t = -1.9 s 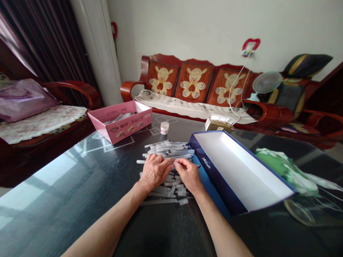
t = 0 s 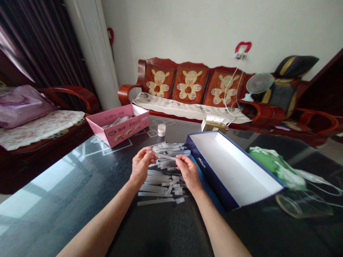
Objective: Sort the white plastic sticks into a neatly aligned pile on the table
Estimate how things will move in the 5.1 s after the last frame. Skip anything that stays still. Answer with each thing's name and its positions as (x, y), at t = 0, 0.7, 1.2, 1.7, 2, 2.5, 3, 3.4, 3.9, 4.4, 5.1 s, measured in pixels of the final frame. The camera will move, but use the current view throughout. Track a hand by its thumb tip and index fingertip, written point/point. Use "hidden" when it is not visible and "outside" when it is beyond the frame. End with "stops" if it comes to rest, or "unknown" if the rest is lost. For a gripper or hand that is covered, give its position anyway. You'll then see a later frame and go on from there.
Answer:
white plastic stick: (164, 156) (166, 162) (165, 164) (169, 170) (169, 168) (170, 169) (167, 170) (169, 170) (162, 163) (163, 163) hidden
left hand: (153, 151)/(152, 150) (168, 164)/(166, 164) (171, 166)/(169, 169) (175, 167)/(171, 178) (172, 166)/(173, 171) (175, 164)/(172, 177) (173, 167)/(174, 172) (174, 168)/(174, 173) (166, 164)/(168, 160) (167, 164)/(168, 160) (156, 163)/(160, 162)
right hand: (177, 160)/(176, 157) (174, 160)/(173, 160) (176, 159)/(173, 160) (180, 160)/(177, 160) (178, 157)/(174, 156) (179, 158)/(175, 157) (174, 158)/(173, 160) (186, 154)/(182, 152) (174, 164)/(171, 159) (176, 161)/(175, 163) (183, 168)/(180, 167)

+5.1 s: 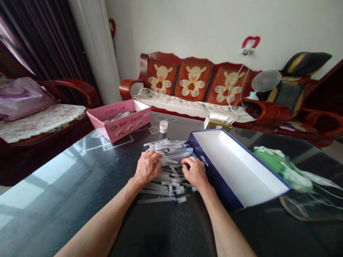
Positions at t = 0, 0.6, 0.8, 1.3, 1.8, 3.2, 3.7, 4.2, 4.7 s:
white plastic stick: hidden hidden hidden hidden (169, 159) (157, 165) (155, 165) (155, 165) (155, 162)
left hand: (157, 160)/(162, 159) (162, 161)/(159, 168) (163, 162)/(161, 167) (164, 161)/(168, 154) (164, 160)/(168, 156) (172, 165)/(174, 162) (171, 164)/(171, 163) stops
right hand: (185, 166)/(182, 165) (181, 166)/(178, 165) (179, 166)/(176, 165) (180, 162)/(176, 159) (188, 161)/(184, 157) (178, 159)/(176, 168) (175, 159)/(173, 164) (174, 159)/(171, 161) (177, 159)/(173, 163)

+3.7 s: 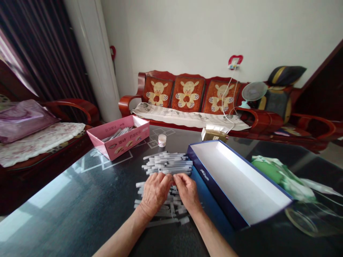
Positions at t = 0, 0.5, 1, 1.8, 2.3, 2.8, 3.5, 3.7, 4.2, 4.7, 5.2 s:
white plastic stick: (155, 183) (155, 183) (155, 180) stops
right hand: (175, 176)/(173, 181) (174, 176)/(171, 178) (177, 175)/(174, 179) (175, 178)/(174, 182) (175, 180)/(173, 175) (175, 178)/(172, 177) (176, 175)/(173, 181) (175, 177)/(173, 177) (174, 178)/(172, 178) (174, 178)/(173, 181) (173, 183)/(171, 182)

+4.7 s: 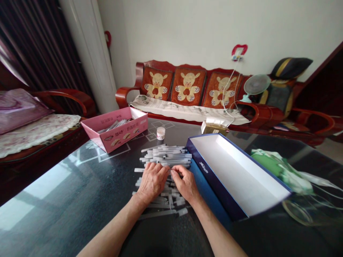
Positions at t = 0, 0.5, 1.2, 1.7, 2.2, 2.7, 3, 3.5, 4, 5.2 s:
white plastic stick: (154, 170) (152, 170) (146, 171) (147, 171) (156, 160) (163, 167) (165, 165) (163, 169) (163, 169) (171, 180)
left hand: (168, 172)/(169, 170) (166, 171)/(167, 169) (165, 169)/(165, 168) (165, 171)/(166, 167) (162, 172)/(169, 172) (164, 168)/(161, 173) (159, 164)/(157, 159) (167, 175)/(174, 167) (169, 172)/(170, 170) (175, 177)/(177, 184)
right hand: (172, 170)/(171, 173) (172, 175)/(170, 174) (184, 165)/(182, 164) (176, 170)/(173, 170) (176, 173)/(173, 170) (177, 170)/(175, 160) (176, 170)/(171, 166) (171, 172)/(168, 172) (172, 167)/(170, 165) (185, 161)/(178, 163)

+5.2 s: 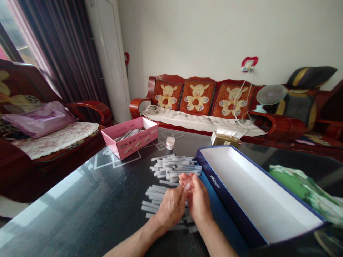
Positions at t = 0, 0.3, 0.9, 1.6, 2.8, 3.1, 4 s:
left hand: (185, 190)/(187, 197) (187, 190)/(187, 199) (168, 180)/(173, 175) (174, 187)/(172, 191) (172, 182)/(171, 184) (169, 179)/(167, 185) (175, 181)/(177, 172)
right hand: (195, 174)/(188, 175) (198, 172)/(193, 171) (184, 188)/(180, 183) (189, 181)/(186, 181) (190, 185)/(187, 183) (191, 183)/(187, 182) (184, 177)/(182, 180)

